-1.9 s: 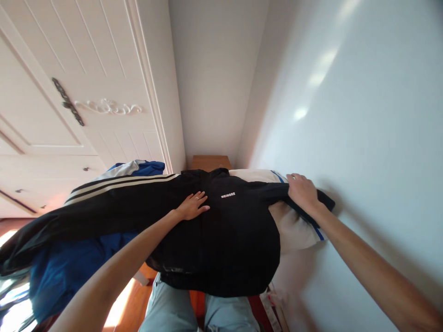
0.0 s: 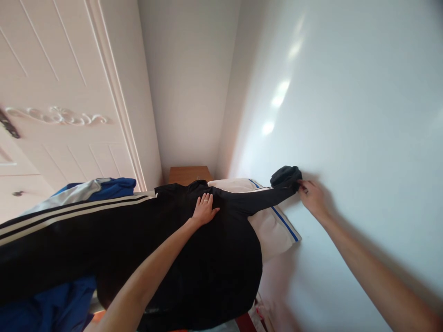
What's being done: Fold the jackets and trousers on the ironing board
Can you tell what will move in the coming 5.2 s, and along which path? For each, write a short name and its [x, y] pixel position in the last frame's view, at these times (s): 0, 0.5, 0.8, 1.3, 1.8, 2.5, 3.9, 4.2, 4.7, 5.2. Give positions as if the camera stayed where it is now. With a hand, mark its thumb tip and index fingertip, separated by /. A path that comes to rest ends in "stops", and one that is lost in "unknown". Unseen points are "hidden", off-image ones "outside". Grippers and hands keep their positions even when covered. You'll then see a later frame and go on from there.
left hand: [219, 207]/[214, 195] [233, 188]/[231, 190] [239, 185]/[236, 182] [252, 214]/[252, 204] [253, 217]/[250, 202] [251, 221]/[248, 201] [241, 210]/[237, 201] stops
right hand: [300, 186]/[295, 183] [303, 173]/[305, 172] [298, 153]/[292, 149] [282, 221]/[283, 219] [293, 186]/[298, 188] [252, 212]/[255, 217] unknown

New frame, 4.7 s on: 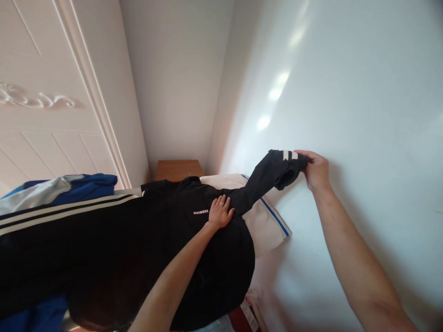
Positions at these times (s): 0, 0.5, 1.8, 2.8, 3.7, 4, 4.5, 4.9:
black jacket with white stripes: [174, 249] [176, 249] [190, 247] [197, 244] [192, 244] [190, 250] [185, 262] [175, 260]
left hand: [234, 208]/[230, 198] [234, 208]/[229, 197] [296, 180]/[279, 182] [304, 175]/[292, 174] [324, 147]/[316, 150] [324, 150]/[319, 153] [199, 214]/[197, 204] [176, 251]/[179, 239]
right hand: [299, 156]/[307, 146] [329, 165]/[330, 160] [301, 184]/[300, 183] [320, 190]/[316, 192] [341, 180]/[347, 174] [345, 156]/[357, 149] [285, 134]/[290, 136] outside

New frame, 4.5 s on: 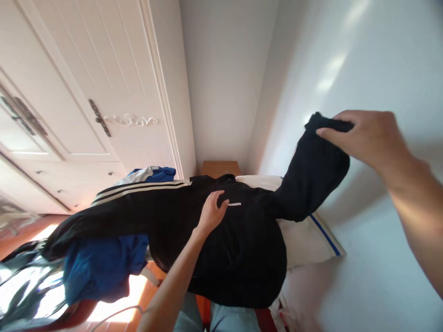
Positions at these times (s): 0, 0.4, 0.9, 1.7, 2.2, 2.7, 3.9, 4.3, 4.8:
left hand: [228, 201]/[227, 194] [210, 229]/[213, 221] [246, 243]/[237, 226] [243, 215]/[236, 227] [249, 186]/[244, 187] [250, 176]/[246, 179] [251, 178]/[246, 177] [249, 200]/[242, 197] [241, 200]/[240, 204]
right hand: [317, 127]/[328, 129] [203, 278]/[203, 286] [197, 320]/[196, 321] [263, 217]/[264, 211] [271, 224]/[273, 218] [272, 211]/[270, 213] [276, 223]/[278, 220] [273, 226]/[278, 222] [275, 227]/[285, 223]

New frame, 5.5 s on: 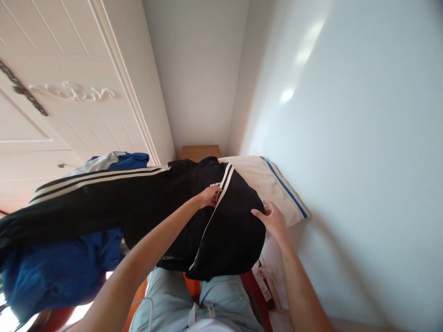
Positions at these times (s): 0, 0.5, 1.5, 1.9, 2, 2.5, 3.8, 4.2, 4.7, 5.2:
black jacket with white stripes: [196, 217] [197, 215] [199, 220] [197, 218] [196, 218] [202, 217] [193, 230] stops
left hand: [225, 189]/[224, 196] [223, 194]/[220, 199] [206, 287]/[203, 288] [207, 295]/[212, 308] [207, 294]/[206, 310] [147, 288]/[152, 280] [174, 310]/[166, 317] [169, 314]/[164, 318] [159, 324]/[153, 331] outside
right hand: [254, 207]/[262, 200] [262, 208]/[264, 202] [221, 204]/[220, 208] [229, 192]/[227, 182] [227, 191]/[227, 182] [227, 190]/[227, 184] [195, 288]/[186, 285] [177, 304]/[169, 311] [168, 312]/[159, 319] [163, 328]/outside

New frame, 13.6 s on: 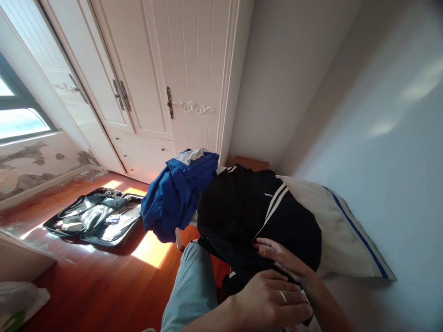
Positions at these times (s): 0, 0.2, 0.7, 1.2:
left hand: [308, 318]/[310, 311] [310, 324]/[311, 318] [208, 224]/[209, 218] [213, 193]/[208, 194]
right hand: [262, 245]/[256, 240] [264, 256]/[261, 254] [268, 281]/[264, 267] [257, 290]/[254, 279]

